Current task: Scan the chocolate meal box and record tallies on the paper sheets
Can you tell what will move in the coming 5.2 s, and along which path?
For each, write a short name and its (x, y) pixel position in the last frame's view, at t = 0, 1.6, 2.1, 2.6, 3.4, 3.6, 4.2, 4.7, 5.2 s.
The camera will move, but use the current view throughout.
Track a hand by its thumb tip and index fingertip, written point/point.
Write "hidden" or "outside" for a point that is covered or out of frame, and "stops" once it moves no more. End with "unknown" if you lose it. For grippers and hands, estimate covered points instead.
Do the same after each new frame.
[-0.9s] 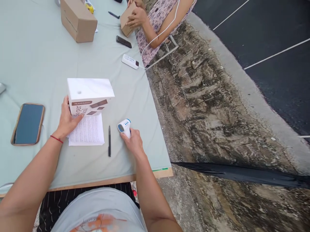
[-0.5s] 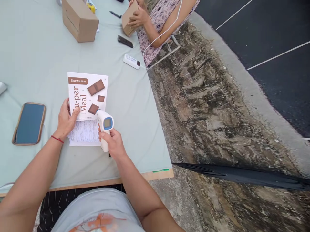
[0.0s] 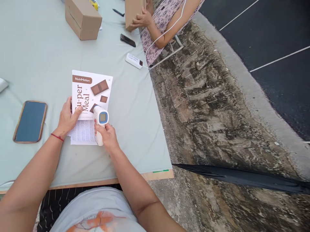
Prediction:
white chocolate meal box: (91, 94) (87, 89) hidden hidden hidden (77, 84) (86, 87) stops
white and blue handheld scanner: (101, 122) (124, 125) (128, 126) (132, 132) stops
black pen: (110, 140) (110, 140) (110, 140) (115, 136) (91, 117) (94, 124) (121, 121) (116, 122) (115, 125)
stack of tally paper sheets: (84, 131) (84, 131) (84, 131) (84, 131) (87, 138) (87, 142) stops
left hand: (82, 107)/(77, 98) (81, 108)/(67, 90) unknown
right hand: (95, 125)/(94, 127) (119, 131)/(122, 126) (120, 134)/(123, 130) (116, 134)/(112, 127) (87, 118)/(86, 116) (90, 120)/(88, 120) (106, 118)/(107, 118) (102, 120)/(102, 120) (102, 123)/(101, 125)

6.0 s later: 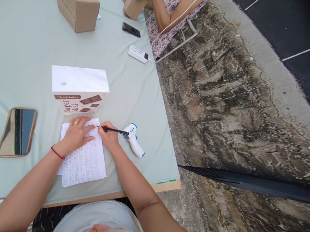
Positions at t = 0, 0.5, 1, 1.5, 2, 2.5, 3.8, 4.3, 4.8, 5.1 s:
white chocolate meal box: (80, 89) (80, 89) (80, 89) (80, 89) (80, 89) (80, 89) (81, 92) (83, 92) (85, 92) (83, 89)
white and blue handheld scanner: (134, 139) (134, 139) (134, 139) (134, 139) (134, 139) (134, 139) (106, 123) (97, 119) (96, 119) (99, 119)
left hand: (93, 136)/(93, 128) (93, 135)/(94, 128) (93, 135)/(94, 128) (93, 136)/(94, 127) (93, 136)/(95, 127) (93, 136)/(94, 127) (72, 106)/(69, 101) unknown
right hand: (100, 128)/(100, 129) (100, 127)/(100, 129) (101, 128)/(100, 129) (101, 127)/(101, 129) (102, 127)/(102, 129) (103, 126)/(103, 128) (102, 129)/(101, 129) (94, 123)/(93, 126) (92, 124)/(90, 124) (94, 128)/(94, 124)

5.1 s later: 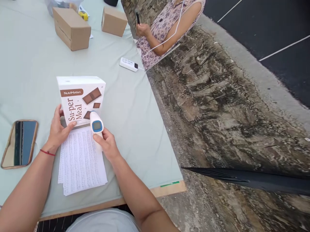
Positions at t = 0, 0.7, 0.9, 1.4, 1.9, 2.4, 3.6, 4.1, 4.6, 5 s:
white chocolate meal box: (81, 100) (69, 95) (70, 96) (83, 98) stops
white and blue handheld scanner: (97, 126) (116, 132) (115, 128) (119, 130) stops
black pen: hidden (106, 138) (106, 138) (106, 138) (107, 139) (117, 138) stops
left hand: (77, 121)/(66, 105) (70, 118)/(58, 103) (70, 118)/(59, 105) (67, 118)/(62, 119) (93, 140)/(93, 134) stops
right hand: (93, 135)/(93, 131) (110, 138)/(107, 138) (108, 135)/(110, 129) (109, 134)/(111, 132) (109, 135)/(106, 126) (103, 134)/(103, 132) (101, 135)/(100, 135) stops

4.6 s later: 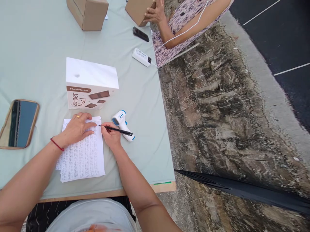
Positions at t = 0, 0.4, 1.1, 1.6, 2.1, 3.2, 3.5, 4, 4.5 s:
white chocolate meal box: (91, 83) (91, 83) (91, 83) (91, 83) (91, 83) (92, 86) (97, 90) (94, 92) (94, 92)
white and blue handheld scanner: (123, 124) (123, 124) (123, 124) (123, 124) (123, 124) (114, 120) (113, 118) (102, 122) (102, 122)
black pen: (116, 130) (116, 130) (117, 129) (117, 129) (117, 129) (108, 135) stops
left hand: (92, 130)/(95, 126) (92, 130)/(94, 126) (92, 130)/(95, 126) (91, 130)/(95, 126) (91, 130)/(95, 126) (81, 111)/(66, 85) (84, 112)/(72, 90) (80, 106)/(78, 96) (84, 112)/(79, 96)
right hand: (102, 127)/(101, 127) (103, 127)/(101, 127) (103, 126)/(102, 127) (103, 126)/(102, 127) (103, 127)/(102, 127) (114, 127)/(114, 120) (112, 126)/(114, 119) (97, 129)/(95, 128) (96, 130)/(95, 129)

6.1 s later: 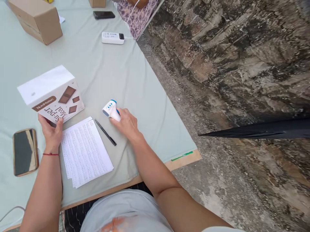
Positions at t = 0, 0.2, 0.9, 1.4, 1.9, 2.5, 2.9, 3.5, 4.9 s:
white chocolate meal box: (52, 95) (57, 97) (73, 94) stops
white and blue handheld scanner: (112, 111) (113, 109) (120, 116) stops
black pen: (106, 132) (106, 132) (124, 122) (121, 123) stops
left hand: (64, 118)/(47, 109) (66, 120)/(46, 113) (86, 127)/(85, 120) (101, 132)/(97, 129) (98, 133)/(98, 130) (97, 131)/(98, 129) stops
right hand: (112, 119)/(115, 110) (110, 120)/(111, 114) (109, 121)/(108, 122) (103, 125)/(105, 126) stops

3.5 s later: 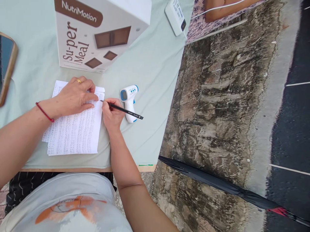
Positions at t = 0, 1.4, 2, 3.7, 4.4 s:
white chocolate meal box: (98, 32) (98, 32) (98, 32) hidden (89, 53)
white and blue handheld scanner: (129, 102) (129, 102) (129, 102) (112, 93) (103, 90)
black pen: (122, 110) (123, 110) (123, 110) (99, 112) (99, 112)
right hand: (104, 101)/(104, 103) (106, 100)/(105, 103) (105, 101)/(105, 104) (104, 102)/(103, 99) (97, 98)/(92, 100)

